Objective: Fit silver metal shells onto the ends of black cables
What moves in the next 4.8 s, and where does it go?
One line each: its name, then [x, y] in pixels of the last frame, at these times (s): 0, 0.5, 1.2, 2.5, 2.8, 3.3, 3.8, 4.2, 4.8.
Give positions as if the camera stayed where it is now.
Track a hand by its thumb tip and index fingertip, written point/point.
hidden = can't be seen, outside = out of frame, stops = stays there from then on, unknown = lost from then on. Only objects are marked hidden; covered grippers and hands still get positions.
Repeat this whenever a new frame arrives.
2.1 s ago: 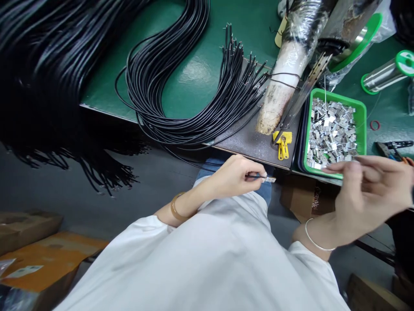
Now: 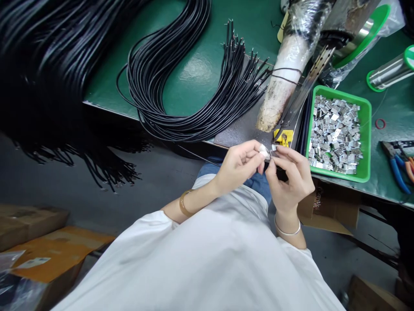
black cable: [196, 155] [191, 157] [253, 144] [253, 145] [254, 149] [254, 145] [252, 152] [248, 150] [253, 146]
silver metal shell: [274, 149] [279, 150] [281, 140] [278, 141] [278, 147] [277, 142] [276, 149] [272, 153] [273, 144]
left hand: [272, 155]/[266, 159] [270, 154]/[271, 155] [272, 144]/[270, 147] [270, 143]/[268, 151] [271, 149]/[269, 153] [271, 147]/[269, 152] [270, 151]/[268, 157] [266, 153]/[268, 154] [264, 148]/[269, 146]
right hand: [272, 163]/[271, 158] [283, 161]/[286, 159] [276, 154]/[277, 155] [276, 152]/[277, 152] [278, 156]/[282, 156] [276, 152]/[278, 152] [278, 155]/[279, 156] [276, 154]/[280, 158] [275, 148]/[277, 150]

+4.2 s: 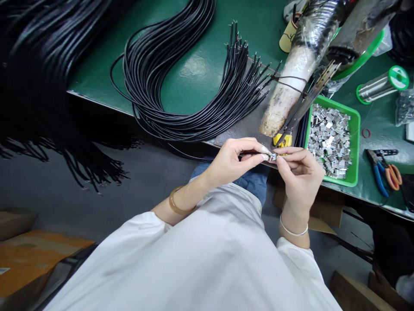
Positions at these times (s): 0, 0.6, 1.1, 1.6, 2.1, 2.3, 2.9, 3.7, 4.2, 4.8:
black cable: [250, 153] [254, 149] [254, 154] [253, 152] [251, 155] [255, 159] [251, 155] stops
silver metal shell: [273, 157] [273, 148] [275, 154] [272, 148] [273, 154] [277, 160] [278, 152] [279, 146] [276, 150] [277, 149]
left hand: [267, 157]/[269, 157] [265, 152]/[270, 150] [265, 156]/[270, 154] [265, 152]/[272, 149] [267, 155]/[268, 158] [271, 161]/[270, 163] [274, 157]/[271, 158] [274, 150]/[273, 151] [272, 155]/[268, 158] [272, 153]/[270, 156]
right hand: [276, 158]/[280, 162] [276, 152]/[278, 154] [277, 161]/[279, 164] [274, 154]/[275, 155] [276, 160]/[280, 162] [286, 156]/[289, 157] [304, 163]/[315, 160] [275, 159]/[279, 159] [280, 160]/[283, 158] [286, 160]/[291, 160]

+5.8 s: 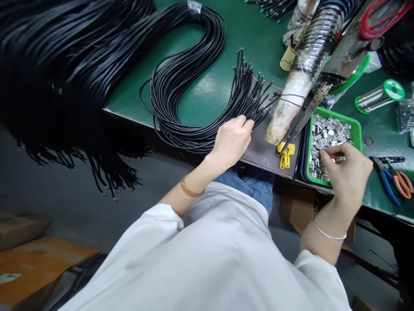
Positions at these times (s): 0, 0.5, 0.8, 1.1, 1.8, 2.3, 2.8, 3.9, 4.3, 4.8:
black cable: hidden [215, 100] [258, 177] [259, 165] [259, 169] [259, 167] [257, 163] [261, 157] [259, 159] [261, 157]
silver metal shell: hidden hidden [311, 173] [284, 166] [280, 162] [278, 161] [292, 159] [286, 151] [284, 155] [285, 151]
left hand: [248, 132]/[251, 127] [221, 119]/[218, 114] [279, 185]/[276, 183] [278, 167]/[273, 167] [281, 172]/[276, 171] [277, 169]/[275, 170] [277, 165]/[274, 167] [277, 155]/[276, 160] stops
right hand: [323, 154]/[327, 154] [343, 162]/[354, 168] [315, 173]/[326, 181] [290, 171]/[290, 172] [280, 168]/[280, 168] [281, 168]/[280, 166] [298, 172]/[297, 165] [280, 165]/[282, 168] [276, 169]/[280, 174] [280, 165]/[284, 169]

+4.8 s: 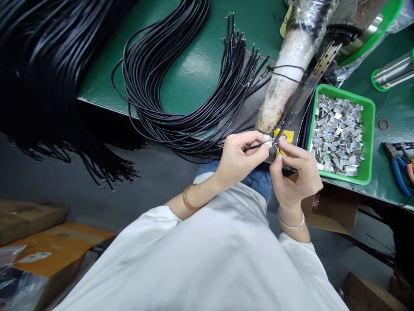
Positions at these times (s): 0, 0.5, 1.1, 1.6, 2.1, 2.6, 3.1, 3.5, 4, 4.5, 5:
black cable: [254, 147] [251, 150] [253, 147] [251, 148] [249, 152] [247, 150] [248, 149] [254, 162] [250, 154] [252, 145] [251, 145]
silver metal shell: [281, 140] [277, 146] [277, 143] [275, 145] [275, 148] [274, 150] [274, 148] [278, 157] [277, 155] [276, 145] [279, 142]
left hand: [269, 146]/[269, 151] [271, 151]/[270, 153] [270, 148]/[270, 149] [269, 149]/[267, 152] [268, 152]/[266, 158] [266, 151]/[269, 152] [267, 150]/[271, 150] [266, 159]/[277, 158] [268, 155]/[269, 159] [268, 145]/[267, 152] [271, 144]/[269, 150]
right hand: [275, 156]/[278, 161] [276, 157]/[280, 156] [277, 153]/[279, 154] [274, 156]/[277, 158] [279, 155]/[279, 155] [277, 153]/[280, 156] [276, 155]/[277, 158] [288, 151]/[290, 154] [286, 159]/[289, 155] [276, 154]/[278, 151] [275, 154]/[280, 155]

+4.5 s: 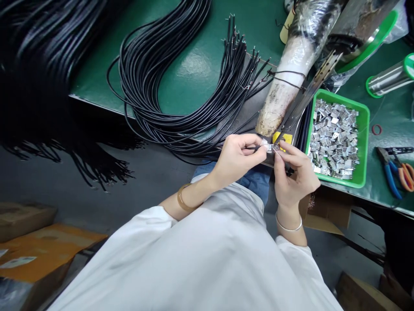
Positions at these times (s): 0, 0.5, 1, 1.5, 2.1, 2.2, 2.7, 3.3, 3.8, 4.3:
black cable: [251, 148] [251, 147] [251, 149] [242, 141] hidden hidden hidden hidden hidden hidden
black cable: hidden hidden hidden hidden [223, 129] [254, 167] [248, 159] [251, 164] [252, 162] [249, 158]
silver metal shell: hidden hidden hidden hidden hidden hidden [289, 155] [272, 158] [272, 154] [274, 161]
left hand: [268, 148]/[266, 154] [271, 148]/[269, 153] [268, 148]/[265, 155] [244, 151]/[245, 148] [240, 136]/[236, 136] [258, 173]/[254, 166] [270, 164]/[271, 161] [276, 175]/[270, 173] [269, 167]/[268, 169] [273, 164]/[268, 163]
right hand: [275, 157]/[278, 154] [274, 157]/[279, 158] [276, 157]/[279, 156] [335, 160]/[345, 160] [320, 152]/[324, 155] [320, 154]/[324, 156] [291, 162]/[295, 166] [275, 165]/[275, 164] [274, 164]/[274, 162] [289, 174]/[286, 168]

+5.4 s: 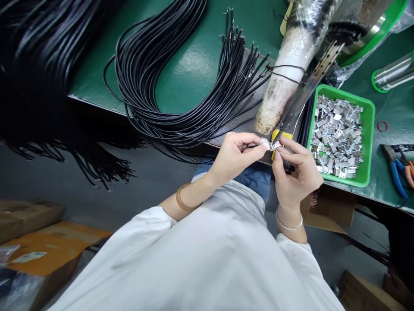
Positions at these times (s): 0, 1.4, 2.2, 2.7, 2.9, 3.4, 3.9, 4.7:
black cable: [251, 145] [251, 147] [252, 147] [258, 160] [251, 163] [250, 157] [249, 150] [250, 150]
silver metal shell: [276, 145] [276, 148] [278, 145] [279, 158] [276, 161] [271, 162] [276, 150] [273, 148]
left hand: [270, 148]/[269, 152] [268, 150]/[267, 153] [267, 149]/[272, 150] [269, 162]/[274, 164] [267, 166]/[270, 166] [273, 168]/[266, 166] [270, 150]/[267, 154] [270, 150]/[268, 155]
right hand: [276, 155]/[277, 155] [273, 168]/[285, 163] [276, 156]/[276, 157] [284, 156]/[290, 157] [281, 159]/[285, 160] [275, 160]/[278, 160] [285, 160]/[293, 157] [274, 160]/[278, 160]

